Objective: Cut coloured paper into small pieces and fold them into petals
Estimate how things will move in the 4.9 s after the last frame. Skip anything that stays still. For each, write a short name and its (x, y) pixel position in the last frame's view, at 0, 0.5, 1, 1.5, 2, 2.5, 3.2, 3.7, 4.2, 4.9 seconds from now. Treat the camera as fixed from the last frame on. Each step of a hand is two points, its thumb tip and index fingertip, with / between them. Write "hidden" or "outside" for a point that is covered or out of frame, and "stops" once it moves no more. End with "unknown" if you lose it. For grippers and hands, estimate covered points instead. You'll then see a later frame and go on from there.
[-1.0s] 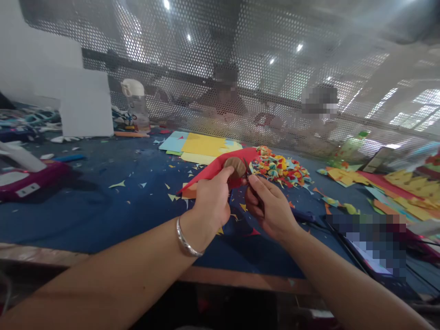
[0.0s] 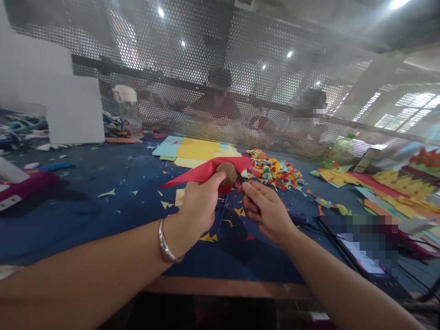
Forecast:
red paper sheet: (208, 170) (209, 171) (212, 168) (210, 167) (214, 171) (224, 162) (209, 155) (231, 166) (238, 165) (245, 166)
large brown cardboard disc: (227, 174) (225, 178) (227, 175) (226, 179) (233, 185) (234, 178) (223, 170) (231, 180) stops
small dark scissors: (241, 184) (239, 184) (242, 182) (245, 176) (249, 181) (253, 173) (243, 182) (248, 187) stops
left hand: (227, 170)/(224, 172) (225, 175)/(224, 173) (227, 172)/(226, 168) (229, 177)/(226, 171) (238, 183)/(237, 177) (241, 182)/(235, 176) (227, 171)/(224, 164) (238, 182)/(238, 176) (236, 180)/(231, 173) (238, 180)/(229, 169)
right hand: (242, 181)/(241, 195) (239, 184)/(239, 196) (242, 184)/(243, 196) (242, 183)/(243, 188) (239, 184)/(246, 190) (247, 179)/(247, 187) (248, 176)/(240, 197) (248, 177)/(243, 198) (247, 177)/(245, 198) (250, 177)/(247, 198)

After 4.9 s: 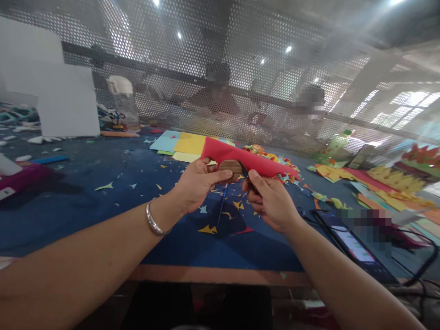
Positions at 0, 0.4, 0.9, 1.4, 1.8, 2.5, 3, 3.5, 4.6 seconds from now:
red paper sheet: (244, 159) (253, 163) (243, 162) (232, 159) (248, 149) (234, 151) (226, 155) (231, 150) (248, 146)
large brown cardboard disc: (230, 171) (229, 169) (228, 170) (229, 172) (234, 179) (222, 167) (222, 166) (226, 169) (232, 175)
small dark scissors: (247, 177) (246, 175) (246, 176) (248, 169) (257, 172) (243, 176) (244, 180) (245, 177) (246, 176)
left hand: (237, 173)/(228, 162) (236, 172)/(222, 162) (234, 172)/(227, 159) (234, 177)/(227, 161) (240, 184)/(233, 170) (231, 167)/(229, 164) (231, 165)/(225, 161) (236, 171)/(231, 165) (242, 176)/(236, 179)
right hand: (250, 169)/(246, 190) (249, 170)/(247, 190) (248, 171)/(247, 192) (246, 171)/(248, 184) (240, 180)/(244, 177) (243, 172)/(240, 188) (246, 172)/(243, 192) (247, 172)/(242, 191) (247, 173)/(248, 191)

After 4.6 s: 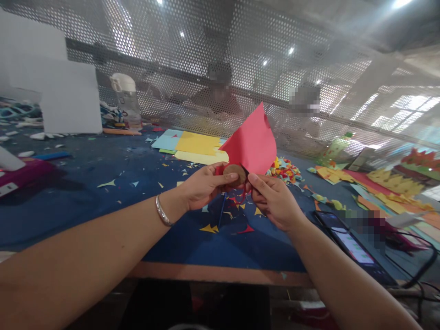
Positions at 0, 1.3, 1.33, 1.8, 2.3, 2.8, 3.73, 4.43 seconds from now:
red paper sheet: (251, 147) (241, 152) (242, 152) (247, 152) (248, 152) (244, 152) (227, 159) hidden

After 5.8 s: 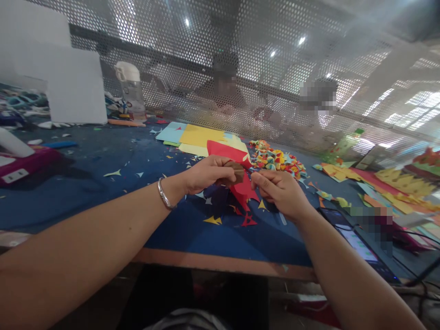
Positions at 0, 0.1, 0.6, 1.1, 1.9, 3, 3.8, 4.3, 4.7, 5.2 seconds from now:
red paper sheet: (234, 159) (233, 159) (234, 161) (233, 162) (237, 156) (235, 175) (220, 152) stops
large brown cardboard disc: (234, 172) (234, 172) (233, 174) (232, 175) (244, 175) (232, 162) (243, 173) stops
small dark scissors: (250, 172) (250, 172) (249, 173) (250, 171) (264, 166) (259, 173) (257, 170) (256, 170) (262, 161) (253, 169)
left hand: (236, 181)/(232, 180) (236, 181)/(234, 181) (235, 182)/(235, 184) (234, 183)/(232, 185) (250, 179)/(244, 180) (235, 161)/(238, 162) (251, 172)/(245, 172) (248, 172)/(248, 171) (248, 170)/(245, 171) (249, 171)/(242, 176)
right hand: (252, 174)/(256, 192) (251, 175)/(255, 192) (250, 177)/(255, 193) (252, 173)/(256, 191) (249, 174)/(255, 175) (260, 165)/(258, 180) (257, 172)/(262, 188) (257, 172)/(266, 191) (264, 164)/(266, 181) (256, 169)/(258, 183)

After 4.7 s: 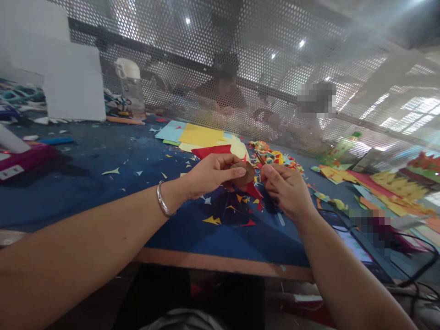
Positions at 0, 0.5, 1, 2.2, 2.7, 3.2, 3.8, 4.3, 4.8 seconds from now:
red paper sheet: (220, 151) (222, 152) (220, 152) (240, 178) (225, 183) (210, 130) (212, 127) stops
large brown cardboard disc: (243, 173) (243, 173) (244, 174) (215, 204) (212, 204) (212, 204) (213, 203) (217, 181) (189, 172)
small dark scissors: (262, 162) (253, 170) (254, 172) (266, 167) (265, 165) (269, 161) (260, 183) (255, 185) (255, 188)
left hand: (248, 171)/(244, 172) (249, 172)/(242, 176) (251, 175)/(245, 179) (217, 197)/(215, 200) (209, 156)/(208, 156) (194, 131)/(189, 122) (216, 209)/(218, 194) (213, 191)/(216, 182) (201, 160)/(203, 158)
right hand: (264, 165)/(266, 182) (256, 170)/(258, 184) (254, 175)/(258, 189) (266, 166)/(265, 180) (266, 168)/(271, 184) (267, 167)/(271, 181) (248, 183)/(261, 193) (243, 187)/(258, 196) (243, 188)/(258, 197)

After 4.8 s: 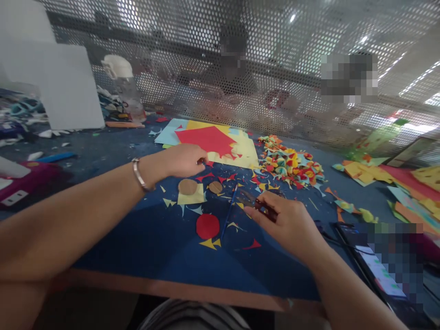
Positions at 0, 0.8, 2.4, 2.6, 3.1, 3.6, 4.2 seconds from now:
small dark scissors: (260, 206) (258, 205) (257, 201) (261, 180) (273, 180) (271, 182) (269, 184)
bright yellow paper sheet: (203, 125) (192, 123) (152, 74) (198, 79) (235, 168) (236, 169) (232, 153)
left hand: (201, 168)/(204, 165) (196, 149)/(186, 127) (165, 79)/(169, 69) (187, 73)/(205, 57) (225, 174)/(253, 164) (234, 169)/(248, 142) (240, 160)/(246, 160)
right hand: (245, 208)/(264, 216) (244, 207)/(260, 215) (246, 203)/(258, 212) (258, 190)/(267, 201) (261, 183)/(265, 197) (256, 186)/(265, 197) (254, 189)/(258, 201)

